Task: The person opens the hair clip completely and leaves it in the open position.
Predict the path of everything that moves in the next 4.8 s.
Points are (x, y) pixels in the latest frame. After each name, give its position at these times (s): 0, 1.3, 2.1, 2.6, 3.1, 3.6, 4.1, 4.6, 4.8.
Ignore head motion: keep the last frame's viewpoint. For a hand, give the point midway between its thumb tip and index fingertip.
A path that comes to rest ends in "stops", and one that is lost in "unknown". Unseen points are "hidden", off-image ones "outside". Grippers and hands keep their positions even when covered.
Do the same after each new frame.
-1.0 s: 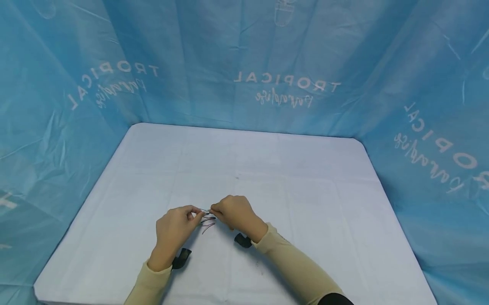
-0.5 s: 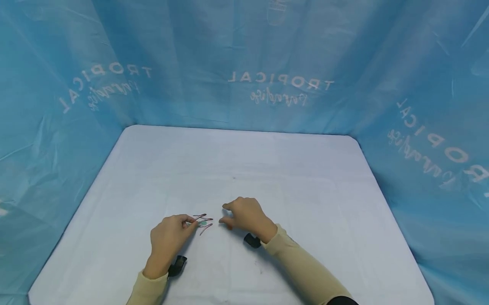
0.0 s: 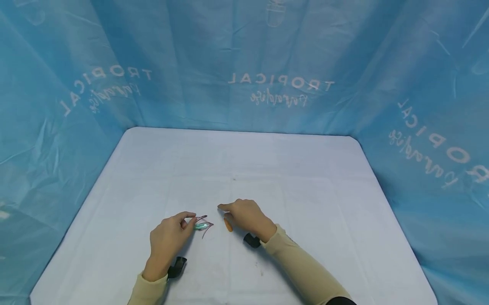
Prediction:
left hand: (196, 219) (195, 214) (189, 211) (190, 211) (189, 211) (190, 212) (195, 214) (206, 220) (210, 223)
right hand: (222, 213) (222, 221) (223, 232) (224, 230) (223, 226) (224, 227) (226, 227) (223, 226) (221, 226)

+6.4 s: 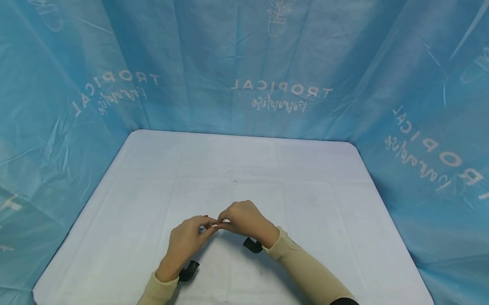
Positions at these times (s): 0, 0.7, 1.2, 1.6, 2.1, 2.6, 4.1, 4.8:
orange hair clip: (216, 224) (220, 218) (226, 194) (250, 167) stops
left hand: (219, 227) (219, 220) (224, 196) (243, 170) stops
right hand: (218, 227) (223, 219) (236, 195) (256, 170) stops

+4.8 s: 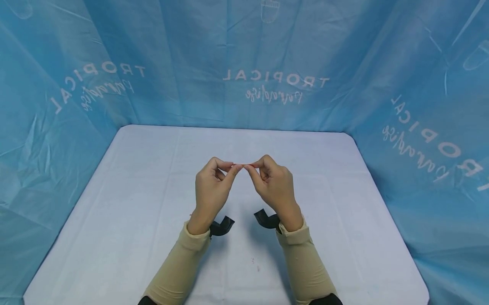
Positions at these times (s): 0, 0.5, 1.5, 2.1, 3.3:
orange hair clip: (241, 165) (242, 165) (242, 164) (243, 164) (211, 225)
left hand: (237, 167) (237, 167) (237, 167) (240, 171) (206, 232)
right hand: (251, 168) (252, 168) (252, 168) (252, 169) (217, 228)

